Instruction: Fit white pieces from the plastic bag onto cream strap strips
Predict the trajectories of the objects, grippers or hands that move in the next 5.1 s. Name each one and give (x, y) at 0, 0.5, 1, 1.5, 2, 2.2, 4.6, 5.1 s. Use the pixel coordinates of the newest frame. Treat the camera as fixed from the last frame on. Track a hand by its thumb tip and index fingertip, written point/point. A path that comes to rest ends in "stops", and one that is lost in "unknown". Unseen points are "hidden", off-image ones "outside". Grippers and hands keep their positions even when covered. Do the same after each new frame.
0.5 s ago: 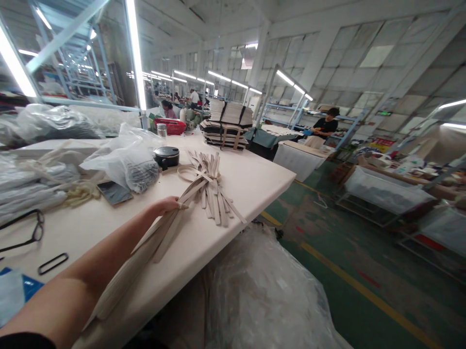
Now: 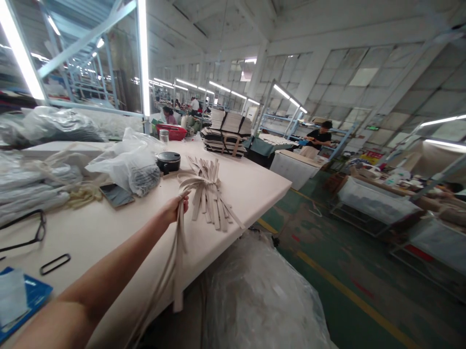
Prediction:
bunch of cream strap strips: (179, 228) (225, 258) (221, 277) (251, 333) outside outside (240, 332) (247, 347)
left hand: (191, 193)/(187, 196) (229, 240)/(228, 241) (224, 255)/(223, 255) (227, 265)/(229, 262) outside outside (243, 303)/(244, 301) unknown

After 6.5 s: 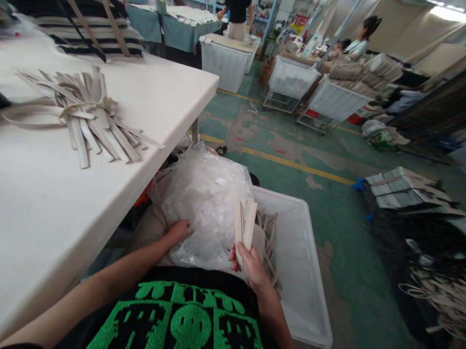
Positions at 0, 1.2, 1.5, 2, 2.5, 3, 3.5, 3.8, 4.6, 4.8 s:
bunch of cream strap strips: (244, 238) (209, 225) (218, 205) (213, 216) (200, 235) (196, 235) (198, 235) (211, 232) (213, 222) (213, 219)
translucent white sleeve: hidden (194, 237) (195, 229) (180, 221) (171, 209) (170, 210) (175, 214) (175, 214) (168, 208) (168, 207)
single cream strap strip: hidden hidden hidden hidden hidden hidden hidden (196, 238) (192, 232) (190, 226)
left hand: (194, 226)/(191, 227) (197, 264)/(190, 260) (192, 247)/(188, 251) (188, 226)/(185, 229) (175, 211)/(175, 213) (178, 212)/(179, 212) (186, 221)/(183, 223) (186, 221)/(185, 225) (182, 220)/(191, 221) (190, 228)/(202, 234)
right hand: (238, 242)/(232, 249) (193, 226)/(200, 229) (202, 213)/(208, 214) (209, 217)/(205, 222) (196, 257)/(198, 259) (191, 257)/(192, 256) (190, 254)/(194, 255) (200, 247)/(203, 243) (201, 237)/(204, 230) (199, 235)/(203, 231)

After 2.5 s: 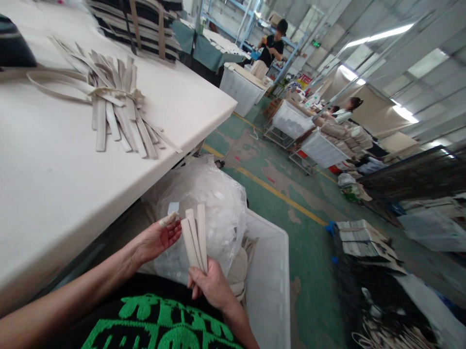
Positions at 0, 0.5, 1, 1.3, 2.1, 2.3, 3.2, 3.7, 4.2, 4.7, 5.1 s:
bunch of cream strap strips: (197, 247) (192, 246) (194, 246) (209, 246) (215, 236) (216, 233) (228, 243) (224, 243) (216, 238) (220, 238) (221, 243)
translucent white sleeve: (173, 213) (172, 214) (176, 219) (176, 220) (177, 214) (179, 212) (177, 222) (173, 219) (180, 222) (179, 219) (179, 218)
single cream strap strip: hidden hidden hidden (193, 249) (194, 242) (195, 237) (196, 246) (195, 246) (195, 242) (194, 244) (193, 239)
left hand: (175, 216)/(177, 218) (179, 218)/(180, 218) (185, 229)/(181, 231) (186, 230)/(183, 233) (190, 229)/(194, 230) (198, 239)/(204, 247) (186, 226)/(192, 225) (195, 237)/(195, 243) (200, 241)/(196, 251) (198, 238)/(198, 237) (204, 251)/(198, 258)
right hand: (189, 270)/(189, 272) (183, 268)/(183, 268) (184, 265)/(184, 266) (199, 260)/(198, 256) (202, 250)/(203, 243) (202, 247)/(203, 244) (209, 255)/(210, 253) (208, 253)/(206, 242) (205, 250)/(203, 238) (204, 252)/(203, 239) (205, 254)/(203, 243)

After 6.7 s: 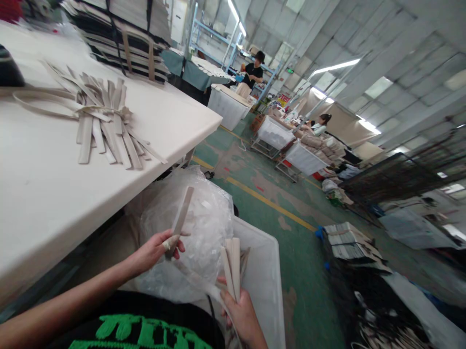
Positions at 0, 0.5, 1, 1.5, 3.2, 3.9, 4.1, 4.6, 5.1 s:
bunch of cream strap strips: (233, 276) (238, 246) (266, 265) (315, 289) (275, 298) (194, 244) (196, 243) (213, 239) (191, 258)
translucent white sleeve: (197, 279) (198, 272) (212, 239) (282, 270) hidden hidden hidden hidden hidden
single cream strap strip: (178, 238) (198, 261) (214, 268) (282, 305) hidden hidden hidden hidden hidden
translucent white sleeve: hidden hidden hidden hidden hidden (173, 257) (174, 265) (168, 248) (171, 230)
left hand: (183, 238)/(186, 242) (186, 282)/(183, 290) (192, 283)/(192, 287) (177, 259)/(180, 250) (176, 239)/(172, 240) (175, 271)/(172, 283) (176, 272)/(171, 282) (172, 250)/(170, 254) (176, 229)/(177, 232)
right hand: (221, 286)/(220, 280) (220, 252)/(219, 253) (235, 261)/(234, 261) (292, 279)/(297, 275) (266, 293)/(256, 289) (178, 256)/(181, 259) (185, 251)/(187, 255) (205, 242)/(200, 246) (185, 273)/(182, 279)

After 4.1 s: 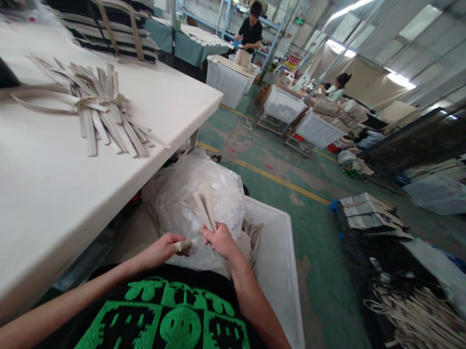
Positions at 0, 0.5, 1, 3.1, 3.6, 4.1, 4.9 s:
bunch of cream strap strips: (209, 221) (225, 217) (206, 235) (240, 253) (241, 252) (243, 251) (226, 231)
translucent white sleeve: (191, 241) (184, 227) (184, 211) (196, 208) (197, 206) (199, 211) (195, 207)
left hand: (194, 247)/(191, 255) (188, 229)/(187, 232) (189, 211)/(190, 213) (208, 233)/(214, 232) (213, 241)/(223, 244) (209, 242)/(217, 240) (208, 229)/(212, 236)
right hand: (200, 229)/(202, 232) (218, 220)/(213, 224) (202, 247)/(200, 252) (219, 250)/(217, 258) unknown

